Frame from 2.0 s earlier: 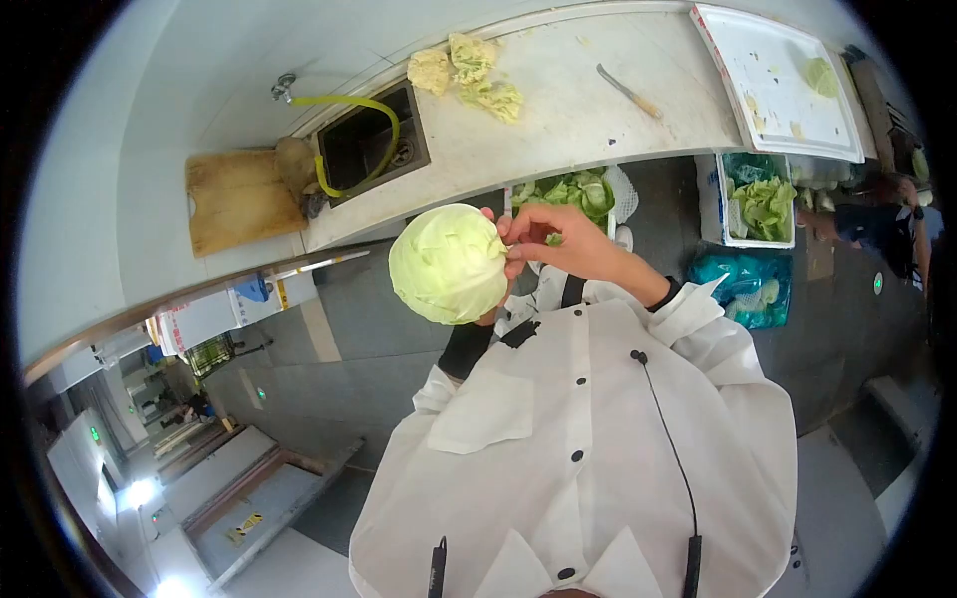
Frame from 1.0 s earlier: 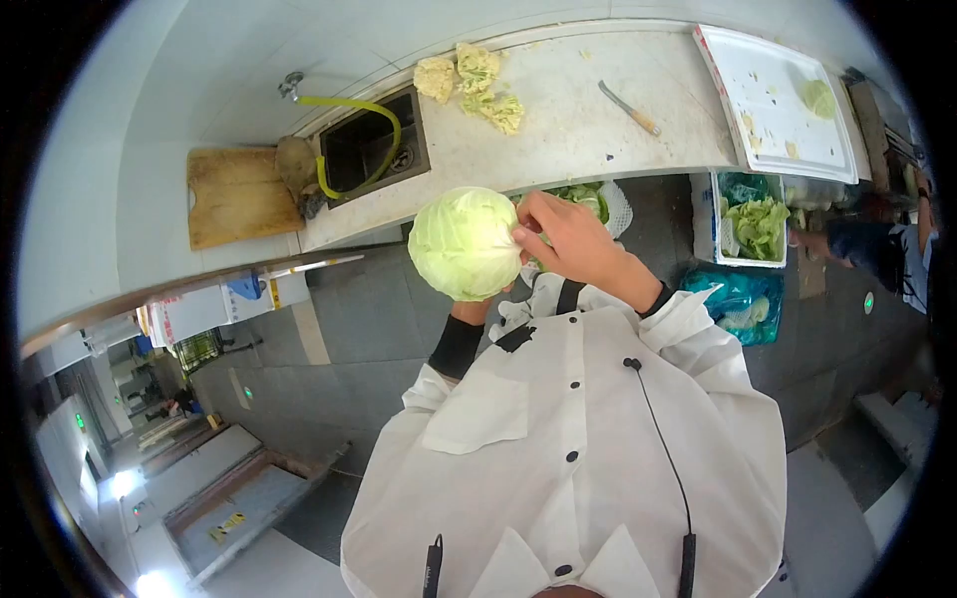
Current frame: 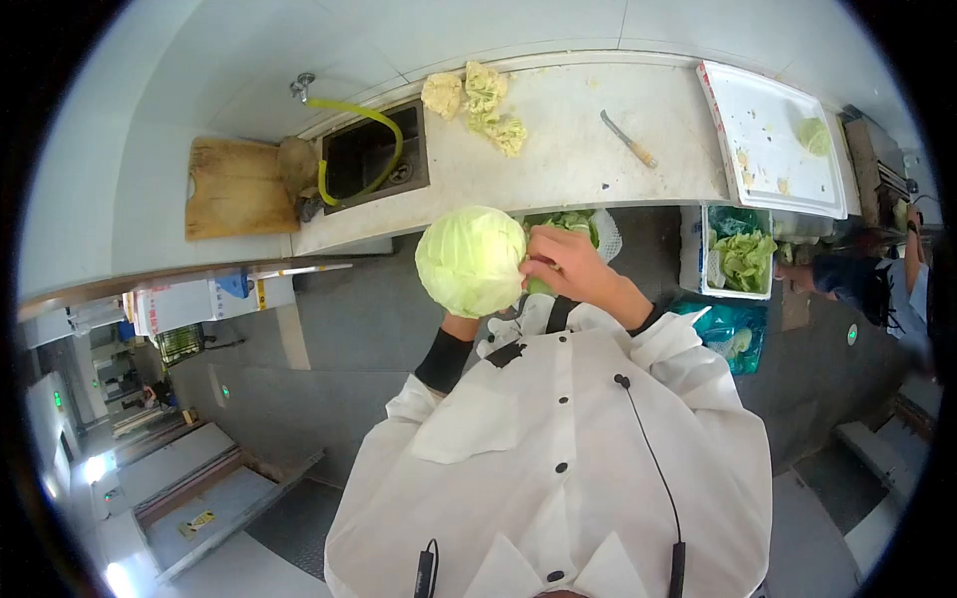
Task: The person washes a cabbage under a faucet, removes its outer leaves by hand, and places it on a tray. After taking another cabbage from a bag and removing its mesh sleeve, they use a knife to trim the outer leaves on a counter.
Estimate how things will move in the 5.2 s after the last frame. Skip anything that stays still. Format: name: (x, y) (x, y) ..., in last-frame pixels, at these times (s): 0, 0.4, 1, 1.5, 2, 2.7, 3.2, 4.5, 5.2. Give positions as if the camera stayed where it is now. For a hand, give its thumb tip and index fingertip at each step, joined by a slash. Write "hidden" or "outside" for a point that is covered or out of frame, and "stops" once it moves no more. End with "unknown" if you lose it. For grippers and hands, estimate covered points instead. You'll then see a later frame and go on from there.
pale green cabbage head: (471, 262) (482, 259) (470, 241) (504, 257) (503, 251) (518, 242) (523, 239) (533, 240) (531, 214)
large outer cabbage leaf: hidden hidden hidden hidden hidden hidden hidden (558, 142) (586, 162)
left hand: (484, 256)/(486, 221) (534, 278)/(522, 234) (435, 224)/(479, 206) (451, 219)/(503, 214) (452, 212)/(502, 214) (480, 221)/(508, 205) (485, 217)/(512, 208) (510, 261)/(514, 189) (477, 187)/(528, 187)
right hand: (524, 262)/(538, 258) (534, 265)/(552, 262) (538, 242)/(548, 227) (513, 268)/(489, 210) (536, 255)/(521, 205) (552, 256)/(541, 188) (548, 234)/(545, 190) (565, 138)/(559, 128) (556, 163)/(547, 157)

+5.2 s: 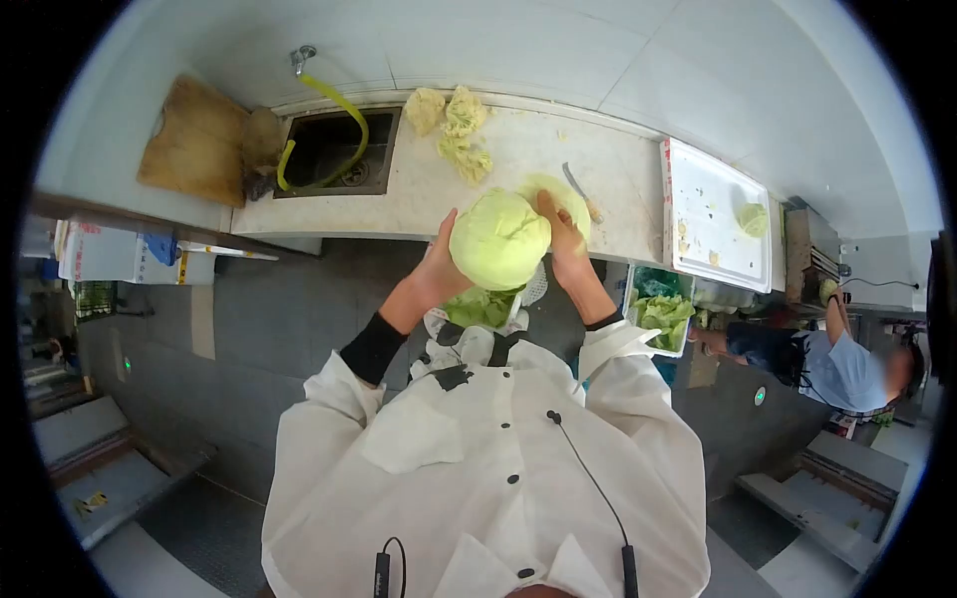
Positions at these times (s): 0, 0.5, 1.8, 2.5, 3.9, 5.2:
pale green cabbage head: (498, 241) (486, 257) (458, 270) (469, 250) (481, 227) (468, 224)
curved knife with wooden handle: (580, 191) (580, 191) (580, 191) (590, 188) (512, 226) (539, 218)
large outer cabbage leaf: (559, 205) (560, 227) hidden hidden hidden hidden
left hand: (456, 204)/(500, 216) (443, 230)/(480, 229) (439, 249)/(449, 233) (460, 240)/(452, 232) (482, 221)/(467, 199) (471, 213)/(449, 195)
right hand: (534, 200)/(524, 193) (541, 207)/(537, 207) (474, 267)/(489, 250) (586, 215)/(596, 202) (497, 253)/(502, 260) (528, 249)/(534, 250)

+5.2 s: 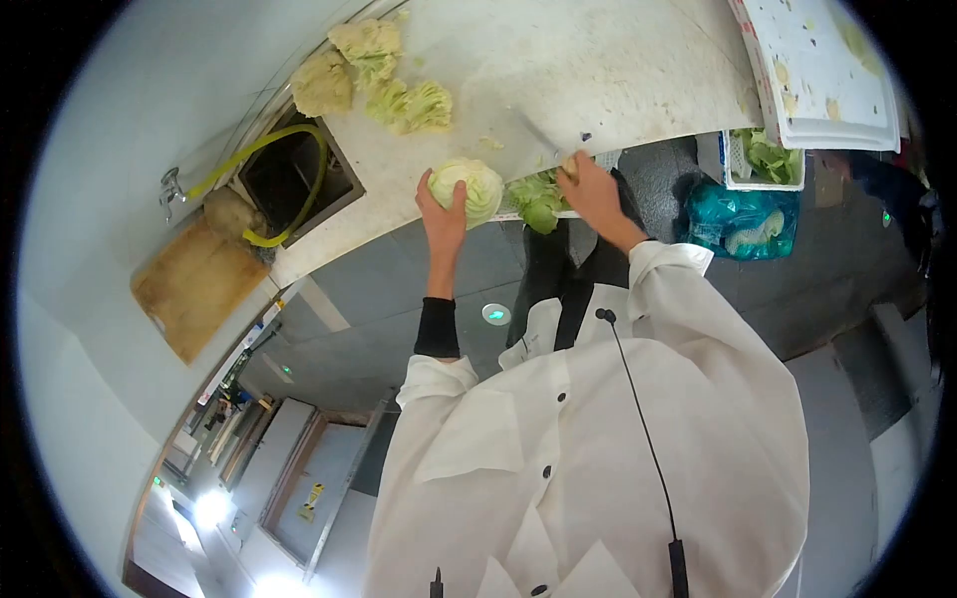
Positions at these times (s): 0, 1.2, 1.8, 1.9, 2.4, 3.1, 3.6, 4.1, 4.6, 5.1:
pale green cabbage head: (465, 191) (477, 192) (481, 190) (479, 189) (453, 192) (463, 218) (486, 303) (461, 338) (437, 374) (428, 359)
curved knife with wooden handle: (550, 147) (567, 95) stops
left hand: (460, 180)/(423, 167) (490, 196)/(448, 167) (495, 198)/(458, 164) (493, 199)/(455, 166) (449, 187)/(425, 170) (409, 216)/(440, 197) (427, 264)/(461, 229) (416, 301)/(443, 276) (407, 353)/(427, 320) (386, 353)/(409, 336)
right hand: (561, 174)/(571, 166) (484, 175)/(508, 181) (495, 181)/(517, 179) (491, 171)/(510, 174) (496, 143)/(486, 131) (550, 202)/(549, 188) (516, 313)/(529, 263) (484, 338)/(489, 324) (446, 390)/(459, 367) (506, 296)/(512, 278)

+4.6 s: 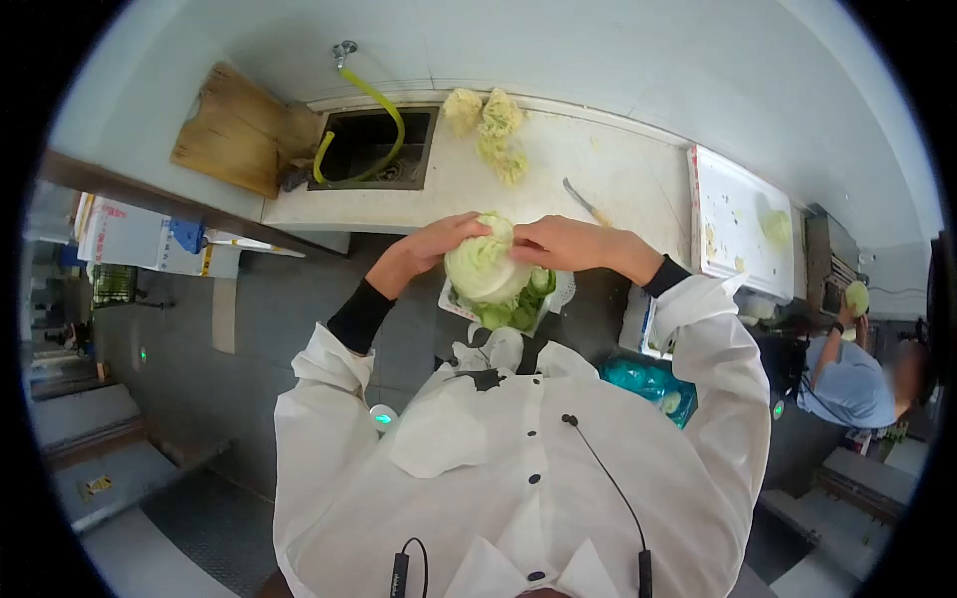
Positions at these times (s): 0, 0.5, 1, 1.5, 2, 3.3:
pale green cabbage head: (487, 260) (455, 274) (496, 281) (621, 359) (691, 413) (764, 246)
left hand: (488, 222)/(501, 223) (434, 241)/(458, 244) (514, 306)/(514, 262) (601, 327)/(618, 333) (686, 395)/(682, 364) (539, 396)/(533, 394)
right hand: (515, 250)/(526, 246) (523, 275)/(530, 267) (556, 307)/(566, 279) (644, 371)/(655, 340) (717, 421)/(701, 398) (758, 251)/(759, 223)

